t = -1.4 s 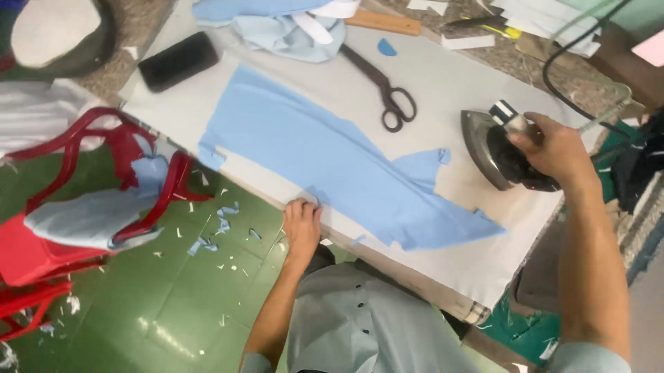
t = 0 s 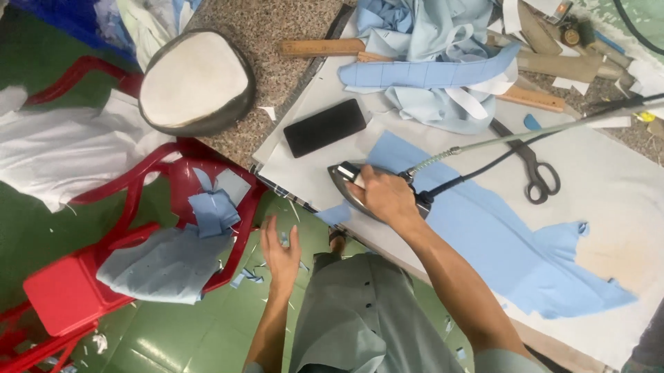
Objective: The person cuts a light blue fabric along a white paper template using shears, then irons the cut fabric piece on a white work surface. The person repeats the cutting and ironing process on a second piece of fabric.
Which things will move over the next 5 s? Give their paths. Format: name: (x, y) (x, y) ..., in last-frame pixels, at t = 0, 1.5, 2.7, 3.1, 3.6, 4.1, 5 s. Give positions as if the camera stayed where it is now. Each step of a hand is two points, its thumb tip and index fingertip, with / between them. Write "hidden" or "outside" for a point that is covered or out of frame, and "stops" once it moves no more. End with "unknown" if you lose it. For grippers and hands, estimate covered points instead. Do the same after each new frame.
steam iron: (373, 193) (632, 253) (641, 228) stops
black tailor's shears: (527, 157) (527, 157) (527, 157) (527, 157) (527, 157) (527, 157) (529, 177)
blue collar strip with white template: (431, 73) (431, 73) (433, 72) (516, 108) (512, 280) (462, 242) (449, 237)
left hand: (295, 228)/(276, 216) (434, 238)/(431, 207) (449, 86)/(452, 72) (500, 131)/(491, 124) (494, 278)/(498, 263) (389, 209)/(407, 204) (419, 273)/(414, 251)
right hand: (349, 188)/(369, 184) outside (510, 301)/(534, 298) (505, 292)/(528, 288) (529, 309)/(535, 300) (525, 285)/(514, 275) (527, 212)/(543, 187)

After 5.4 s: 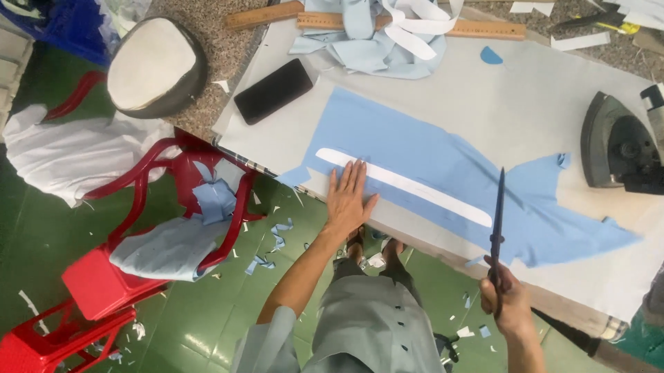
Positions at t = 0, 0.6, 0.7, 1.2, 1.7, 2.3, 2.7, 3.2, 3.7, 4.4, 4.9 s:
black tailor's shears: (497, 238) (471, 309) (474, 317) (467, 326) (462, 313) (457, 312) (470, 323) (488, 294) (486, 295) (502, 294) (572, 297)
left hand: (379, 194)/(363, 163) (424, 228)/(420, 192) (425, 231)/(420, 192) (427, 243)/(429, 203) (390, 215)/(375, 178) (408, 228)/(402, 192) (444, 245)/(445, 208) (443, 242)/(447, 210) (441, 242)/(445, 211) (443, 242)/(448, 212) (491, 260)/(472, 228)
right hand: (481, 278)/(482, 259) (444, 334)/(440, 323) (446, 338)/(443, 322) (436, 345)/(434, 329) (434, 337)/(435, 324) (431, 336)/(430, 323) (455, 348)/(434, 338) (477, 318)/(454, 311) (470, 319)/(453, 318) (493, 315)/(469, 320) (587, 330)/(557, 327)

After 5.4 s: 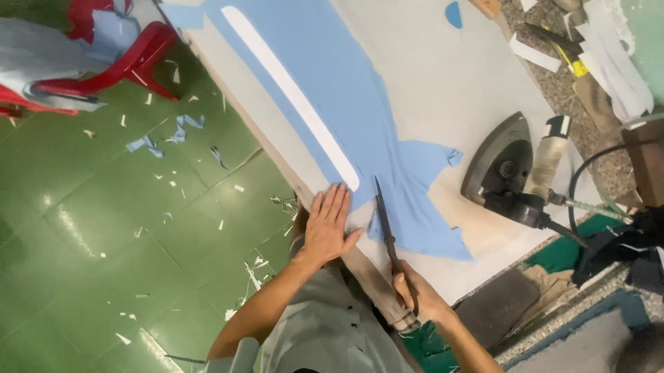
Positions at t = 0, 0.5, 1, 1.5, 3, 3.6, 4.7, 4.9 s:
black tailor's shears: (390, 241) (407, 233) (391, 207) (393, 204) (359, 151) (348, 130) (323, 90) (324, 88)
left hand: (363, 227)/(349, 191) (363, 225)/(349, 189) (363, 223)/(349, 188) (362, 222)/(349, 187) (297, 105)/(265, 70) (293, 101)/(263, 67) (289, 96)/(262, 63) (289, 95)/(261, 63)
right hand: (392, 272)/(384, 275) (418, 267)/(413, 269) (401, 239)/(395, 240) (403, 236)/(402, 240) (364, 172)/(369, 187) (350, 149)/(359, 167) (322, 103)/(338, 127) (323, 101)/(340, 126)

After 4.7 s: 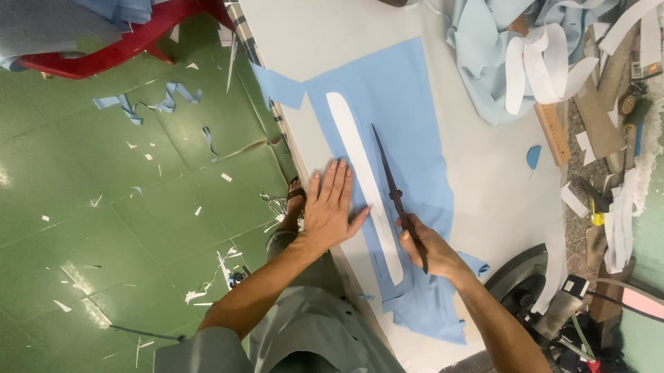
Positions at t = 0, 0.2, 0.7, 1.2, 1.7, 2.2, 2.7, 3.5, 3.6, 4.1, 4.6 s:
black tailor's shears: (396, 196) (399, 196) (390, 172) (390, 167) (378, 139) (421, 236) (422, 347) (406, 358) (400, 348) (348, 339) (362, 354)
large light blue fabric piece: (410, 176) (410, 176) (410, 176) (410, 176) (410, 176) (410, 176) (412, 251) (558, 126) (597, 115) stops
blue collar strip with white template: (367, 186) (367, 186) (367, 186) (367, 186) (367, 186) (367, 186) (367, 186) (367, 186) (367, 186) (365, 198) (423, 144)
left hand: (371, 208)/(352, 169) (371, 207)/(353, 169) (370, 207)/(352, 168) (370, 207)/(352, 168) (370, 207)/(350, 169) (376, 218)/(360, 180) (423, 294)/(454, 248) (615, 125)/outside (552, 148)/(625, 113) (357, 250)/(377, 213) (425, 201)/(443, 158)
right hand: (402, 226)/(397, 228) (405, 226)/(400, 231) (399, 205)/(394, 213) (395, 197)/(394, 208) (379, 169)/(385, 182) (415, 280)/(407, 259) (401, 365)/(387, 337) (379, 372)/(373, 344) (376, 366)/(365, 335) (325, 369)/(319, 365) outside/(332, 365)

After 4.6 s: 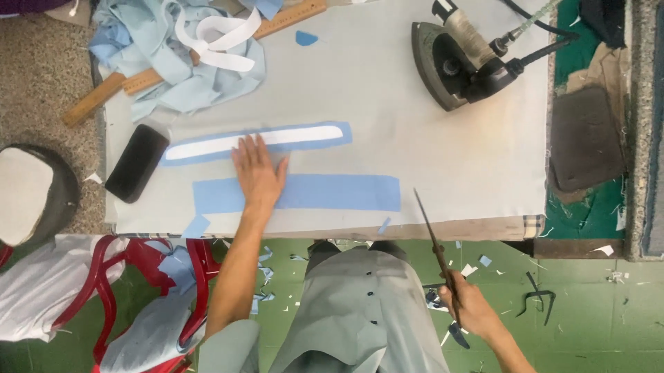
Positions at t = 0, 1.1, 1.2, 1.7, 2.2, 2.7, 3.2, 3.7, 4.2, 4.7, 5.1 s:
black tailor's shears: (439, 252) (371, 220) (356, 221) (350, 225) (365, 230) (362, 228) (375, 224) (373, 143) (309, 88) stops
blue collar strip with white template: (257, 140) (250, 144) (250, 144) (250, 144) (250, 144) (250, 144) (250, 144) (250, 144) (250, 144) (252, 147) (278, 164)
rectangular light blue fabric strip: (298, 193) (292, 199) (289, 198) (280, 199) (280, 199) (278, 199) (278, 199) (259, 194) (245, 189) (195, 81) (213, 81)
left hand: (287, 156)/(257, 135) (258, 209)/(260, 214) (248, 214)/(250, 218) (279, 211)/(268, 206) (301, 209)/(288, 198) (341, 209)/(326, 186) (343, 209)/(328, 185) (274, 183)/(273, 181) (200, 188)/(201, 185) (216, 114)/(209, 95) (323, 166)/(324, 160)
right hand: (440, 286)/(438, 283) (378, 252)/(374, 247) (365, 253)/(366, 248) (363, 255)/(370, 252) (377, 259)/(385, 258) (379, 247)/(390, 267) (385, 252)/(397, 257) (379, 182)/(396, 162) (339, 108)/(321, 88) (330, 158)/(339, 151) (320, 177)/(370, 124)

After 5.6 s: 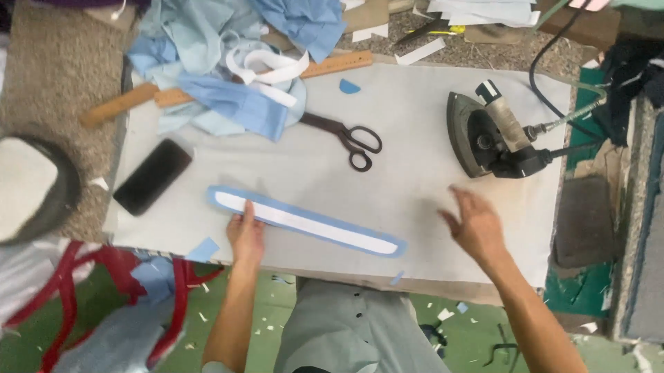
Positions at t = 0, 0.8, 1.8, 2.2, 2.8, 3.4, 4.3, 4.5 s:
steam iron: (493, 135) (483, 194) (248, 210) (284, 232) (442, 245) (463, 206) (471, 207) (471, 207)
blue collar strip with white template: (306, 223) (319, 229) stops
left hand: (250, 202)/(250, 203) (415, 294)/(387, 253) (202, 225)/(170, 217) (211, 239)/(186, 228) (348, 346)/(346, 338) (408, 268)/(403, 255) (403, 253)/(411, 246) (398, 253)/(407, 243)
right hand: (442, 212)/(451, 187) (476, 183)/(487, 166) (220, 212)/(243, 198) (254, 232)/(275, 221) (417, 251)/(440, 237) (481, 231)/(485, 212) (412, 271)/(409, 254) (415, 265)/(417, 247)

